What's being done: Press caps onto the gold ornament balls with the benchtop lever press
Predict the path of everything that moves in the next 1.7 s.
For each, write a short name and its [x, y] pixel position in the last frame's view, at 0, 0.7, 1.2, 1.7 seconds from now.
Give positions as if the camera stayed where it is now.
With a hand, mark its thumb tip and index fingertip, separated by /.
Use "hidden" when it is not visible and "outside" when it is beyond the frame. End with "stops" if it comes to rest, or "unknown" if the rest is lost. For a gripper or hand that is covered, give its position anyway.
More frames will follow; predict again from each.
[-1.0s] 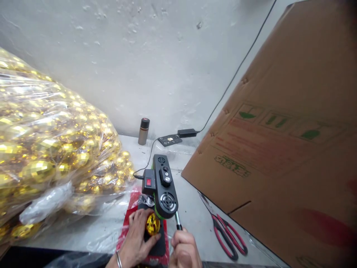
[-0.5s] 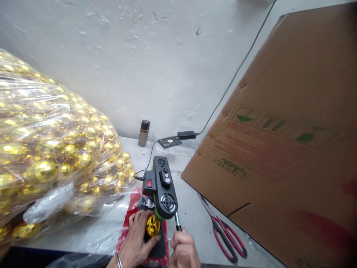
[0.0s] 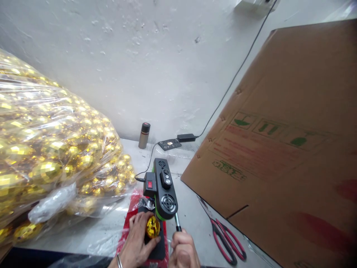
left hand: [156, 236]/[154, 217] [155, 240]/[153, 219] [128, 187]/[126, 183] [125, 205]/[125, 200]

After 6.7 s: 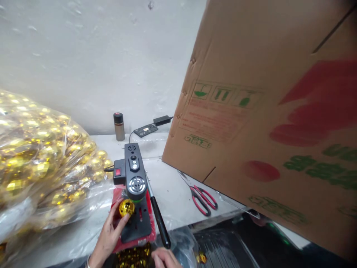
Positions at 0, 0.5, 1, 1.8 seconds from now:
gold faceted ornament ball: [127, 208] [132, 210] [138, 212] [140, 212]
metal press lever with black grip: [160, 222] [160, 222] [160, 222] [155, 214]
left hand: [126, 212]/[124, 200] [134, 215]/[130, 202] [138, 217]/[136, 204] [140, 219]/[138, 204]

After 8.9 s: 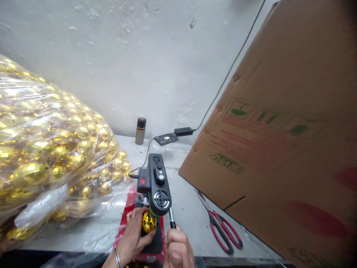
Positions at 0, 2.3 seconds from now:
metal press lever with black grip: [176, 237] [184, 240]
left hand: [151, 229]/[149, 214] [124, 220]/[126, 209]
right hand: [179, 251]/[163, 256] [180, 223]/[170, 246]

